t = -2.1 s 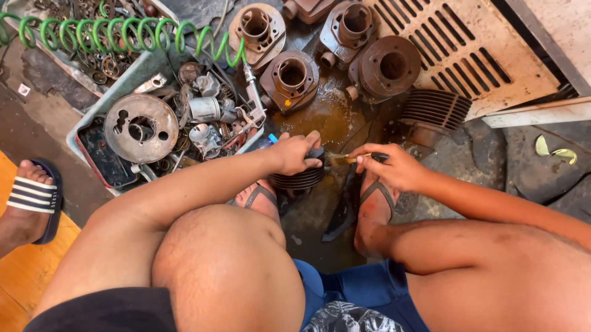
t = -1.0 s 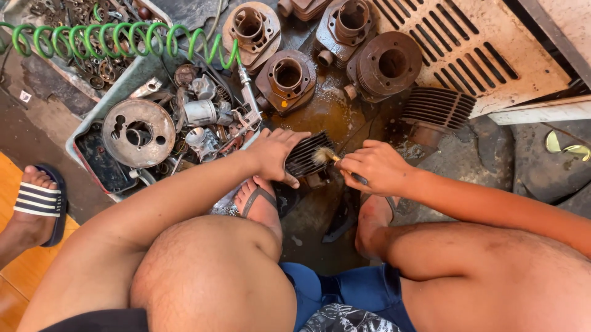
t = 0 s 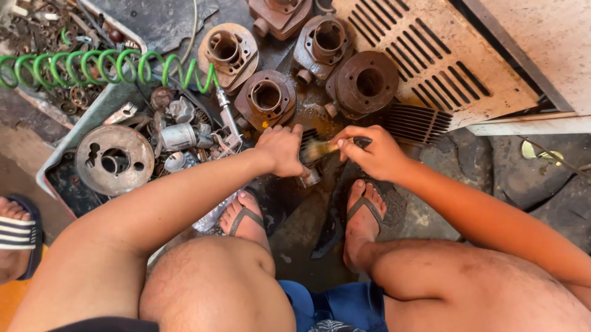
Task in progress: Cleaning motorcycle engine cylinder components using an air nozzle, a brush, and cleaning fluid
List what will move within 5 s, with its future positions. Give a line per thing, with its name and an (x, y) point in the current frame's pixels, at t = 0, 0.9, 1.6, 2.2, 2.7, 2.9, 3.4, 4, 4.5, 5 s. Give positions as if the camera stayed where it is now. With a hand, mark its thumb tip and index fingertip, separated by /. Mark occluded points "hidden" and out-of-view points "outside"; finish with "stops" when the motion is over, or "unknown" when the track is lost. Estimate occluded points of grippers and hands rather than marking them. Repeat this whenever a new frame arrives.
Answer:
dark finned engine cylinder: (307, 153) (297, 172) (302, 172) (306, 171) stops
small brush with black-tipped handle: (336, 146) (331, 204) (347, 192) (346, 170) (342, 183) (345, 184) (349, 174) (349, 183) (344, 188) (340, 199)
left hand: (311, 178)/(297, 132) (296, 186)/(294, 143) (290, 198)/(315, 157) (304, 191)/(311, 145) stops
right hand: (341, 142)/(332, 146) (336, 210)/(332, 209) (347, 195)/(346, 195) (350, 171)/(340, 172) (345, 187)/(337, 183) (345, 184)/(336, 181) (348, 179)/(342, 173) (347, 184)/(349, 184) (344, 194)/(352, 196) (339, 209)/(343, 204)

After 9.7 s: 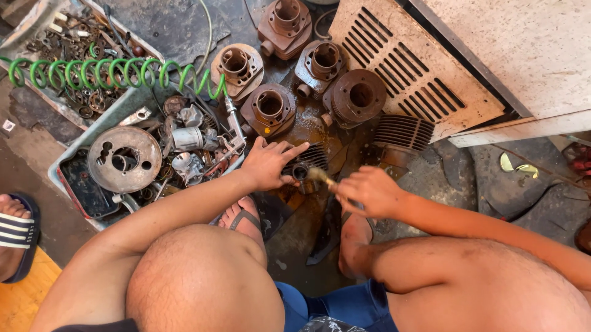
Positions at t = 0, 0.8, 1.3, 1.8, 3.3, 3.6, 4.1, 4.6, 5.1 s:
right hand: (337, 199)/(340, 194) (338, 193)/(345, 189) (337, 202)/(339, 199) (334, 206)/(336, 201) (331, 190)/(339, 187) stops

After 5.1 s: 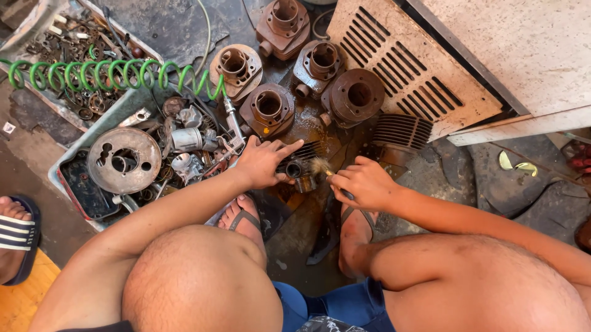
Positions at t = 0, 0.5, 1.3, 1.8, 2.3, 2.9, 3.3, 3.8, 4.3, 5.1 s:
dark finned engine cylinder: (300, 165) (301, 167) (302, 166) (301, 163) (309, 160) (317, 145) (319, 141) (307, 147) stops
small brush with black-tipped handle: (333, 179) (334, 177) (334, 178) (334, 180) (351, 173) (362, 153) (355, 144) (341, 151) (343, 137) (347, 149)
left hand: (294, 183)/(301, 140) (295, 183)/(304, 141) (295, 182)/(304, 140) (285, 180)/(305, 137) (297, 177)/(317, 133) (321, 164)/(321, 121) (321, 158)/(314, 122) (296, 166)/(297, 128) (278, 170)/(309, 160) (277, 175)/(310, 161)
right hand: (332, 187)/(337, 185) (332, 189)/(338, 185) (331, 188)/(338, 187) (334, 190)/(339, 189) (347, 177)/(351, 177) (362, 158)/(357, 154) (357, 147)/(349, 144) (345, 156)/(343, 154) (344, 145)/(347, 141) (348, 153)/(351, 153)

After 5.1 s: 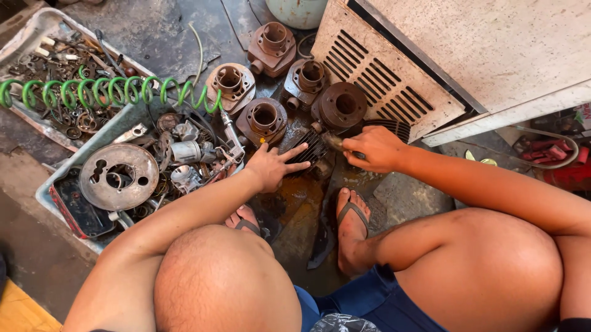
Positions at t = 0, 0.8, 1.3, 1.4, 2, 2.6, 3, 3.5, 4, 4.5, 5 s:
small brush with black-tipped handle: (344, 148) (339, 134) (334, 128) (340, 128) (344, 152) (351, 155) (347, 151) (344, 156) (331, 144) (336, 151) (322, 161)
right hand: (345, 151)/(347, 151) (337, 131)/(340, 134) (340, 125)/(338, 126) (346, 121)/(346, 127) (345, 163)/(350, 159) (355, 164)/(355, 160) (349, 163)/(352, 158) (343, 163)/(347, 161) (330, 146)/(328, 144) (334, 156)/(335, 155) (319, 171)/(318, 167)

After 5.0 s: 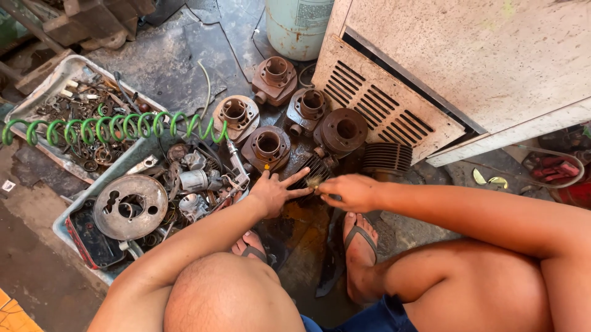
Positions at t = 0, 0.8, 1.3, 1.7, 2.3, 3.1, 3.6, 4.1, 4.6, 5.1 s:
small brush with black-tipped handle: (323, 189) (315, 161) (343, 170) (334, 178) (340, 168) (351, 183) (339, 153) (354, 172) (350, 179) (345, 181)
right hand: (321, 198)/(320, 194) (313, 163)/(312, 168) (340, 178)/(347, 176) (335, 187)/(340, 186) (340, 176)/(346, 175) (352, 191)/(357, 186) (343, 154)/(338, 156) (354, 174)/(353, 173) (353, 191)/(356, 186) (345, 194)/(353, 190)

